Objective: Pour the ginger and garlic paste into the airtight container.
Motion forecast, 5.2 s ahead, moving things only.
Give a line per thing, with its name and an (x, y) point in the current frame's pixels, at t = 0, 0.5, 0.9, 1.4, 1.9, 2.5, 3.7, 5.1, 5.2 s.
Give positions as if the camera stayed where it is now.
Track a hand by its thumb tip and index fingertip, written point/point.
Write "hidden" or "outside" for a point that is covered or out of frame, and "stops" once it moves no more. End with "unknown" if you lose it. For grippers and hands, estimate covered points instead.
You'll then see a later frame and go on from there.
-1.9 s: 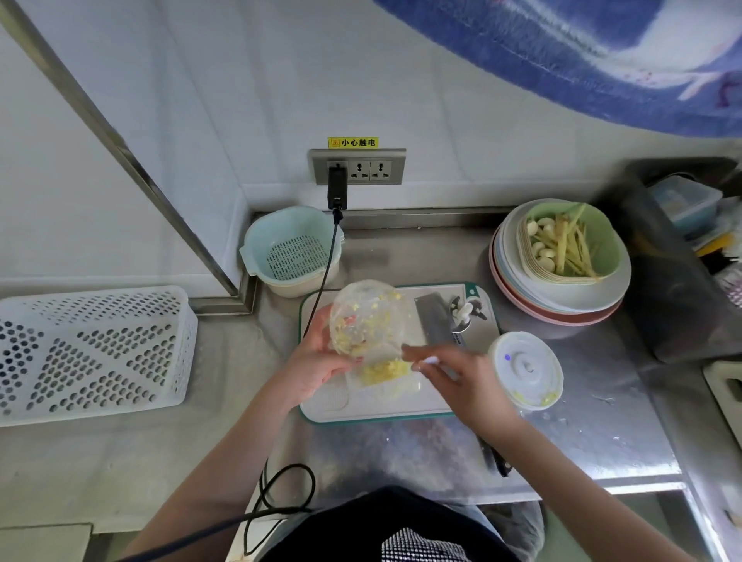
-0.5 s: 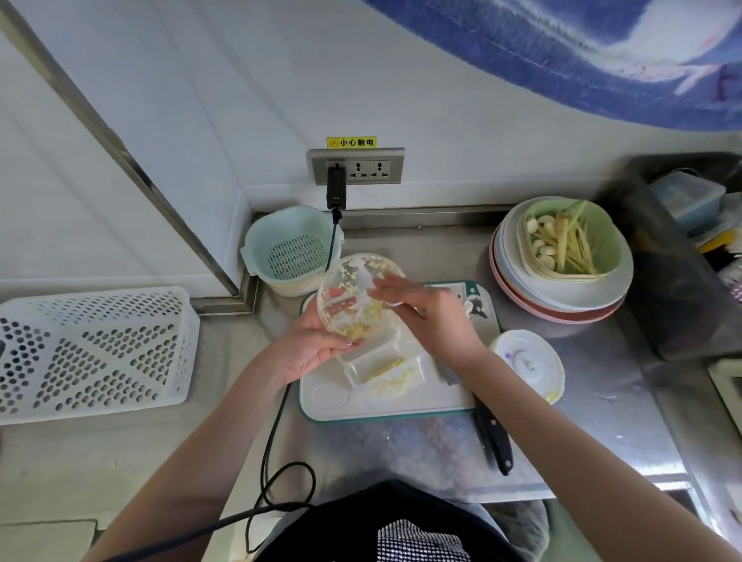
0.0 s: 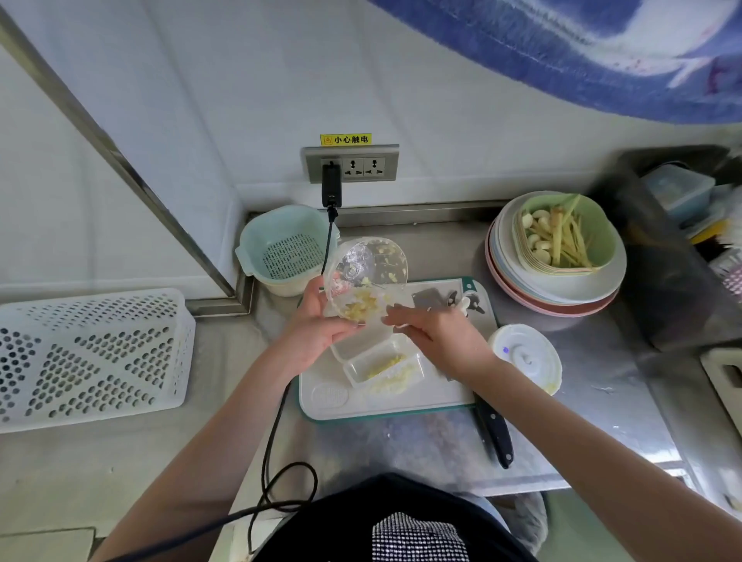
clear round blender bowl: (365, 280) (364, 278) (364, 277) (366, 265) (356, 273) (360, 271) (374, 315) (379, 312) (383, 309)
small white plastic spoon: (392, 319) (392, 283) (392, 280) (365, 298) (385, 313) (400, 314) (420, 356) (428, 348) (412, 343)
left hand: (356, 332)/(341, 278) (359, 330)/(341, 279) (359, 328)/(352, 286) (360, 325)/(362, 284) (350, 331)/(350, 280) (350, 293)/(343, 272) (368, 358)/(349, 311) (366, 355)/(353, 312) (369, 353)/(357, 311)
right hand: (402, 325)/(386, 314) (408, 287)/(393, 280) (407, 283)/(389, 268) (367, 301)/(350, 293) (378, 319)/(355, 310) (385, 317)/(369, 310) (422, 356)/(404, 347) (435, 350)/(413, 337) (414, 345)/(394, 334)

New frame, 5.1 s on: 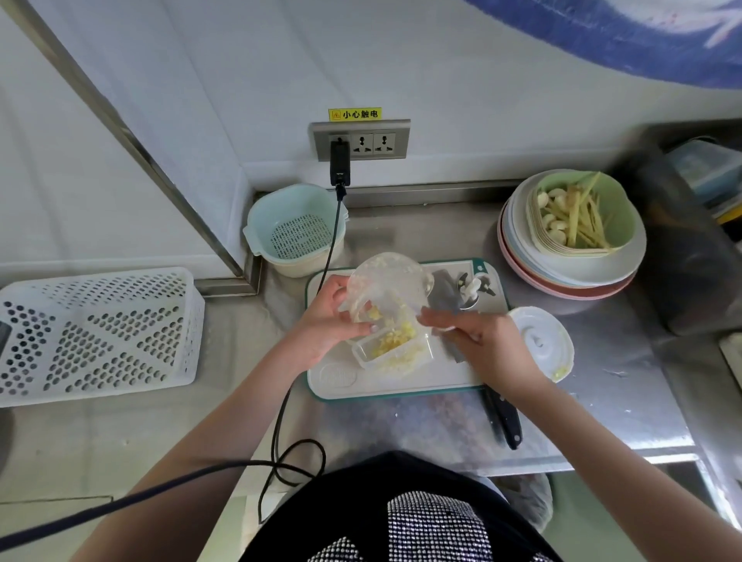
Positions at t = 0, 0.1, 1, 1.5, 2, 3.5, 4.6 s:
clear round blender bowl: (387, 292) (392, 289) (387, 292) (383, 279) (382, 279) (392, 273) (383, 262)
small white plastic spoon: (437, 328) (422, 323) (406, 316) (423, 284) (406, 278) (425, 259) (430, 337)
left hand: (374, 335)/(361, 292) (377, 333)/(366, 291) (380, 338)/(375, 277) (373, 305)/(372, 274) (372, 295)/(379, 276) (388, 315)/(374, 270) (378, 305)/(356, 260)
right hand: (444, 331)/(423, 316) (424, 326)/(403, 313) (400, 320)/(384, 307) (425, 289)/(406, 277) (405, 282)/(392, 270) (449, 282)/(431, 269) (430, 336)/(415, 322)

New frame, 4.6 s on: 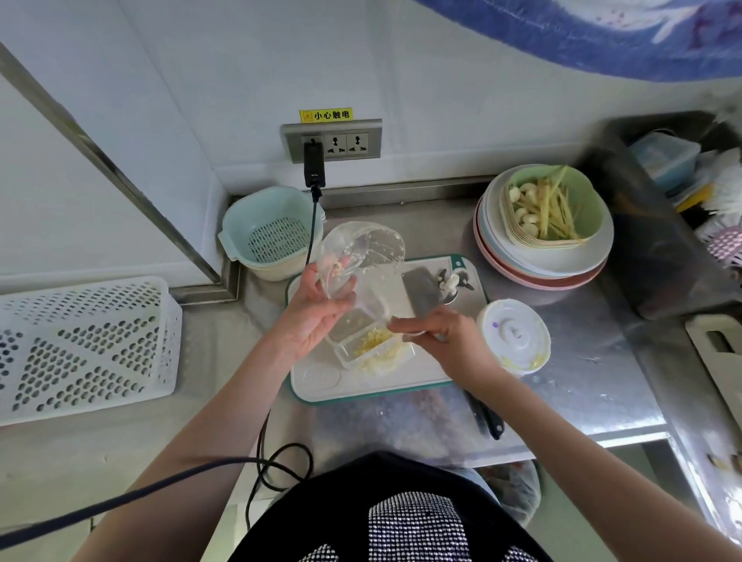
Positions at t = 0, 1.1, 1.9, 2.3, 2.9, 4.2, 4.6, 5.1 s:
clear round blender bowl: (361, 262) (350, 263) (361, 270) (355, 269) (356, 272) (309, 272) (287, 309) (311, 297)
small white plastic spoon: (409, 334) (363, 297) (382, 294) (373, 287) (377, 292) (443, 289) (409, 314) hidden
clear airtight container with hinged lid: (370, 338) (370, 338) (370, 338) (370, 338) (370, 338) (370, 338) (370, 338) (417, 326)
left hand: (358, 305)/(333, 261) (356, 321)/(357, 267) (332, 267)/(346, 255) (332, 272)/(337, 256) (332, 272)/(343, 258) (275, 260)/(298, 277) (263, 280)/(285, 309) (288, 284)/(298, 293)
right hand: (410, 333)/(394, 320) (370, 304)/(357, 285) (389, 300)/(370, 284) (376, 299)/(365, 280) (385, 307)/(369, 289) (458, 284)/(449, 280) (413, 311)/(416, 318) (468, 354)/(463, 334)

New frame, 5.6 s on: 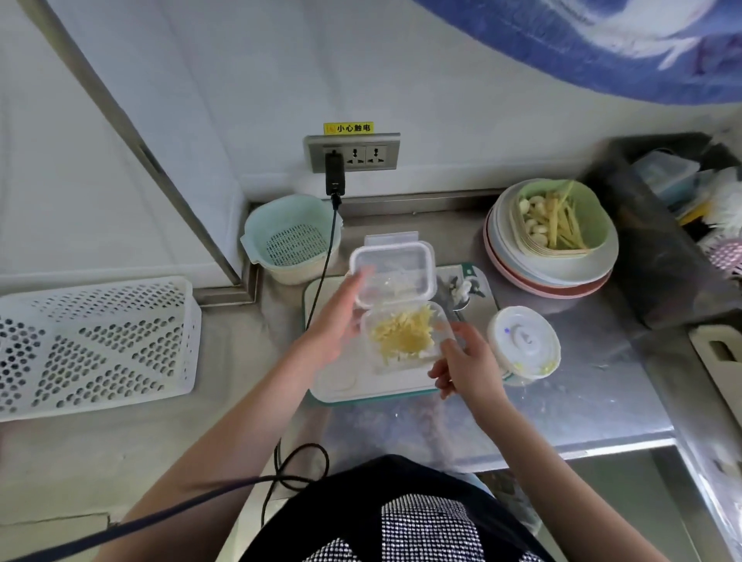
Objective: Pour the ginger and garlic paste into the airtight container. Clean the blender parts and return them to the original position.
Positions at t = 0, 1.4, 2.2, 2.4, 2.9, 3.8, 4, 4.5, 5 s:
clear round blender bowl: hidden (391, 287) (391, 287) (384, 281) (376, 281) (408, 270) (417, 269) (414, 287) (439, 331)
clear airtight container with hinged lid: (400, 315) (416, 307) (422, 266) (428, 237) (409, 236) stops
blender blade with white shaft: (463, 290) (463, 290) (463, 290) (463, 290) (463, 290) (400, 293) (401, 306) (392, 306) hidden
round white blender lid: (524, 343) (524, 343) (524, 343) (524, 343) (524, 343) (524, 343) (524, 343) (520, 342) (414, 310)
left hand: (369, 267)/(386, 276) (416, 314)/(402, 286) (416, 307)/(394, 258) (361, 309)/(355, 270) (346, 321)/(343, 306) (381, 317)/(374, 289) (385, 319)/(379, 290) (370, 319)/(371, 292) (400, 342)/(401, 299)
right hand: (447, 340)/(438, 330) (415, 349)/(428, 266) (422, 297)/(438, 237) (421, 260)/(445, 216) (418, 245)/(426, 208) (403, 294)/(401, 286) (439, 275)/(441, 262) (479, 354)/(510, 295) (390, 349)/(385, 266)

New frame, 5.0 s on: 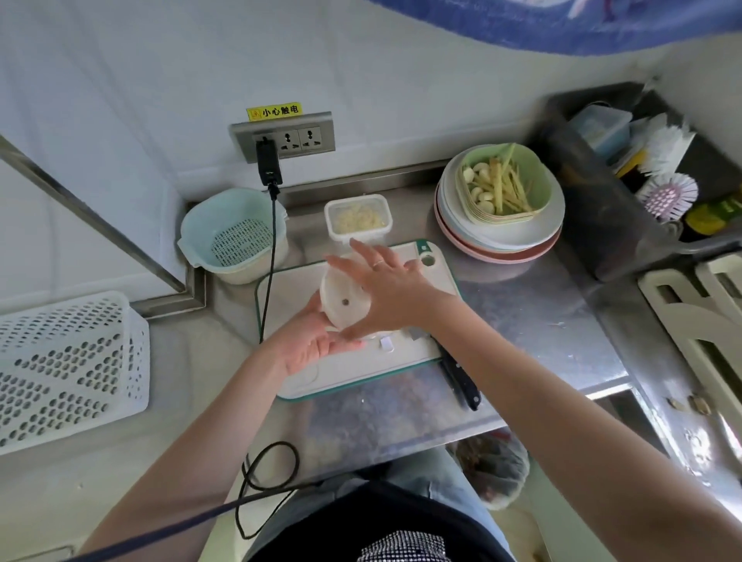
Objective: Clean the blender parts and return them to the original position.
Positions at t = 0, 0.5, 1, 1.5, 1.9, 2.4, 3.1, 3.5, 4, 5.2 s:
clear round blender bowl: (348, 319) (310, 322) (391, 309) outside outside outside outside outside outside outside
small white plastic spoon: (385, 338) (370, 316) (463, 298) outside outside outside stops
round white blender lid: (356, 295) (307, 296) (391, 282) outside outside outside outside outside outside outside
left hand: (354, 328)/(352, 285) (302, 332)/(302, 294) (369, 301)/(371, 276) (718, 376)/(736, 398) outside outside outside outside outside outside
right hand: (340, 338)/(326, 253) (374, 338)/(378, 334) (457, 305)/(449, 322) outside outside outside outside outside outside outside

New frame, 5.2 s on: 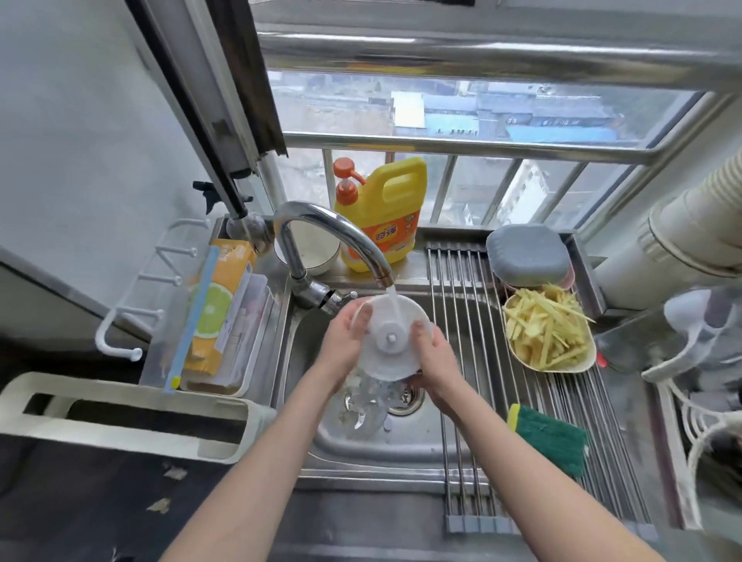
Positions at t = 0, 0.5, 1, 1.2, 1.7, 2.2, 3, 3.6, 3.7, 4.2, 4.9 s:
round white blender lid: (391, 336) (387, 328) (367, 320) (386, 326) (388, 332) (431, 323) (387, 335) (368, 325) (370, 329) (408, 330) (467, 304)
left hand: (371, 305)/(380, 304) (358, 316)/(370, 317) (348, 305)/(349, 310) (379, 307)/(372, 305) (356, 303)/(390, 322) (427, 268)/(441, 291) (365, 314)/(365, 328) (336, 299)/(380, 306) (347, 295)/(386, 309) (405, 296)/(409, 286) (335, 394)/(341, 387)
right hand: (414, 314)/(406, 324) (393, 321)/(407, 318) (401, 310)/(398, 311) (402, 289)/(399, 307) (391, 349)/(401, 325) (456, 309)/(429, 316) (404, 300)/(396, 300) (372, 350)/(374, 315) (359, 351)/(375, 309) (412, 281)/(380, 295) (405, 310)/(405, 280)

